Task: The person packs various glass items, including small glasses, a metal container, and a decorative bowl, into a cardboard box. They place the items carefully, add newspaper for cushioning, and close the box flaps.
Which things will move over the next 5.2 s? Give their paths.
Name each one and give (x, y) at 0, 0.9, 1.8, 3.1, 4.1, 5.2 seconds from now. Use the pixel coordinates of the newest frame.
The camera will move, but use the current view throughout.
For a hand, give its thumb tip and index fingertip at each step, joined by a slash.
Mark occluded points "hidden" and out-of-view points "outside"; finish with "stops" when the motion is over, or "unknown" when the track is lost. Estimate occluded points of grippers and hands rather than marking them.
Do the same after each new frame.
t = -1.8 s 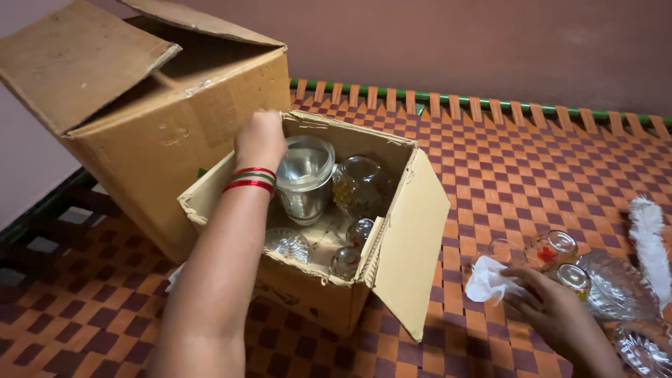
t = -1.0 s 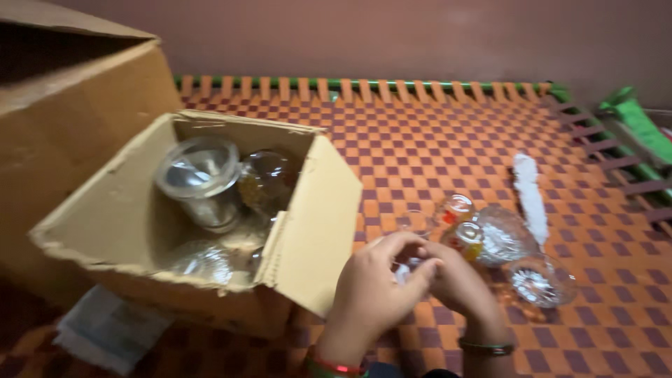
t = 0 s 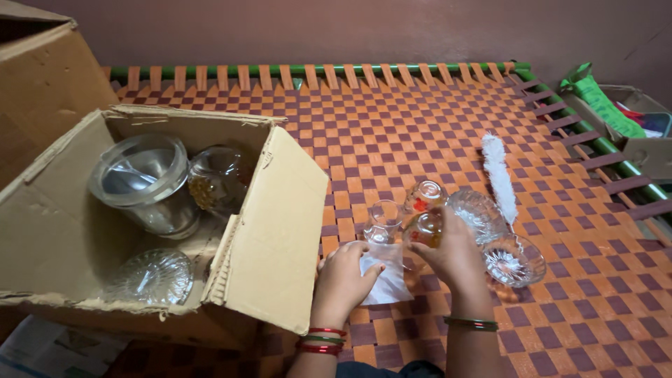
white tissue: (384, 275) (379, 276) (335, 270) stops
ribbed glass bowl: (475, 216) (467, 220) (400, 217) (133, 213) (140, 287) (144, 289)
small open cardboard box: (158, 220) (158, 220) (158, 220) (207, 231) (191, 228) (184, 230)
left hand: (382, 266)/(367, 249) (385, 271)/(372, 252) (395, 265)/(381, 205) (114, 260)/(153, 184) (106, 303)/(195, 265) (114, 291)/(183, 273)
right hand: (408, 247)/(431, 213) (458, 240)/(477, 240) (423, 256)/(423, 242) (264, 267)/(264, 247) (219, 334)/(226, 310) (216, 331)/(233, 306)

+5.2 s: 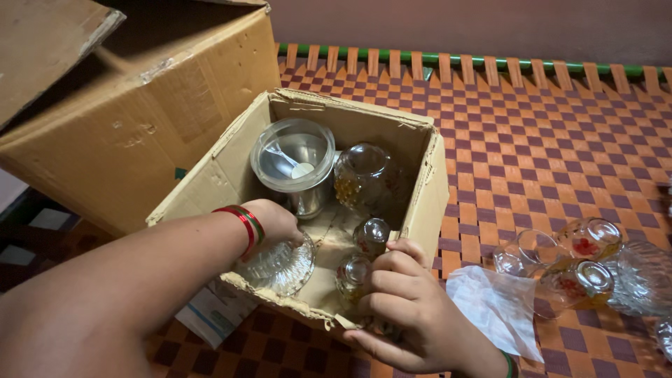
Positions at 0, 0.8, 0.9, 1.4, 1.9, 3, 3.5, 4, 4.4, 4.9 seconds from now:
ribbed glass bowl: (262, 255) (263, 252) (262, 253) (264, 251) (264, 252) (262, 248) (267, 241) (272, 233) stops
ribbed glass bowl: (638, 277) (638, 277) (638, 277) (638, 277) (638, 277) (638, 277) (638, 277) (638, 277) (626, 268) (635, 268)
left hand: (240, 251)/(293, 248) (244, 260)/(280, 227) (250, 262)/(285, 224) (255, 262)/(286, 229) (275, 260)/(299, 222) (271, 263)/(280, 223) (378, 194)/(375, 148) (628, 350)/(613, 314) (575, 323)/(563, 301) (570, 317)/(559, 294)
right hand: (349, 336)/(368, 315) (350, 337)/(372, 314) (351, 335)/(374, 315) (349, 335)/(369, 312) (351, 335)/(370, 312) (354, 335)/(373, 312) (413, 333)/(417, 272) (653, 304)/outside (601, 290)/(607, 285) (647, 285)/(640, 278)

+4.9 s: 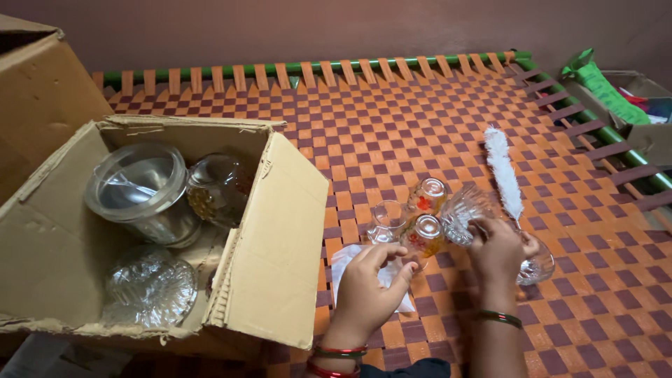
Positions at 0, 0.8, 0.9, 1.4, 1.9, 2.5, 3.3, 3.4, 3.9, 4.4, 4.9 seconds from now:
ribbed glass bowl: (466, 215) (376, 242) (376, 243) (250, 188) (95, 283) (142, 286) (144, 291) (142, 292) (148, 288) stops
left hand: (412, 268)/(403, 253) (396, 281)/(345, 208) (395, 288)/(347, 209) (289, 253)/(220, 127) (123, 292)/(79, 272) (150, 304)/(124, 275) (144, 313)/(116, 283) (139, 314)/(116, 283) (147, 304)/(119, 278) (153, 299)/(122, 280) (160, 290)/(128, 278)
right hand: (476, 226)/(472, 222) (417, 277)/(410, 275) (414, 291)/(408, 279) (436, 253)/(430, 236) (437, 247)/(430, 241) (444, 244)/(438, 236) (451, 243)/(444, 236) (451, 243)/(446, 235) (450, 245)/(445, 237) stops

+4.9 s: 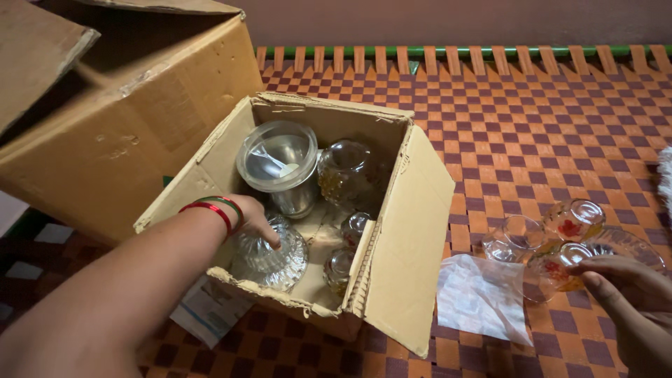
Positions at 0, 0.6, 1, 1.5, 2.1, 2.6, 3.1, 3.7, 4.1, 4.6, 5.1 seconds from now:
ribbed glass bowl: (628, 246) (628, 246) (628, 246) (628, 246) (610, 258) (632, 251) (588, 242) (484, 295) (518, 310) (492, 303) (241, 218)
left hand: (274, 249)/(248, 232) (270, 252)/(249, 233) (270, 241)/(246, 223) (351, 198)/(333, 141) (551, 326)/(534, 297) (547, 322)/(534, 295) (560, 313)/(513, 245) (407, 262)/(529, 273) (449, 288)/(511, 259) outside/(454, 222) (270, 255)/(209, 148)
right hand: (591, 277)/(584, 266) (585, 277)/(578, 267) (593, 276)/(584, 264) (612, 263)/(609, 249) (584, 288)/(593, 276) (624, 277)/(617, 264) (619, 291)/(619, 279) (593, 352)/(600, 309) (590, 316)/(588, 291) outside/(549, 302) (291, 273)/(226, 169)

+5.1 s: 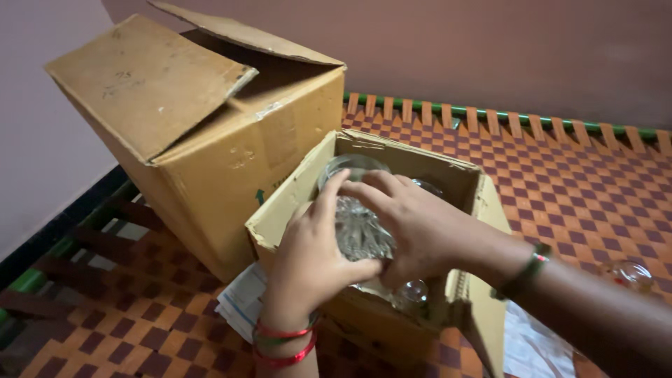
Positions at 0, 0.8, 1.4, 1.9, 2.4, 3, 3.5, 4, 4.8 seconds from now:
ribbed glass bowl: (360, 228) (331, 244) (333, 260) (332, 264) (326, 247) stops
ribbed glass bowl: outside outside outside outside outside outside outside outside (606, 307)
left hand: (378, 263)/(342, 167) (291, 214)/(268, 197) (297, 222)/(274, 200) (301, 223)/(275, 204) (305, 224)/(281, 206) (594, 325)/(586, 293) (596, 365)/(593, 347) (597, 366)/(593, 353) (587, 329)/(553, 286)
right hand: (390, 282)/(346, 186) (358, 254)/(296, 223) (353, 256)/(306, 244) (351, 261)/(302, 247) (341, 241)/(304, 220) (531, 249)/(540, 207) (650, 354)/outside outside (659, 321)/(646, 293)

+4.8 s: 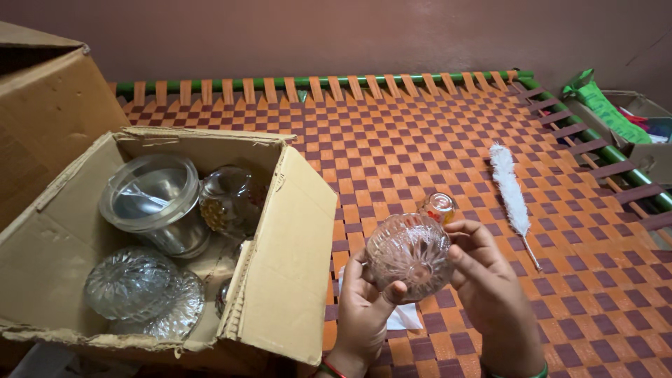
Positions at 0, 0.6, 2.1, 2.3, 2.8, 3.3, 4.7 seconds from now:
ribbed glass bowl: (410, 256) (414, 259) (416, 256) (419, 257) (416, 256) (418, 267) (95, 303)
left hand: (401, 281)/(383, 243) (392, 280)/(383, 242) (398, 285)/(385, 245) (399, 288)/(387, 247) (398, 289)/(388, 246) (419, 305)/(405, 258) (44, 309)/(17, 287)
right hand: (457, 250)/(448, 227) (457, 260)/(452, 227) (446, 253)/(450, 220) (437, 262)/(450, 221) (445, 260)/(449, 222) (396, 309)/(438, 233) (178, 295)/(90, 285)

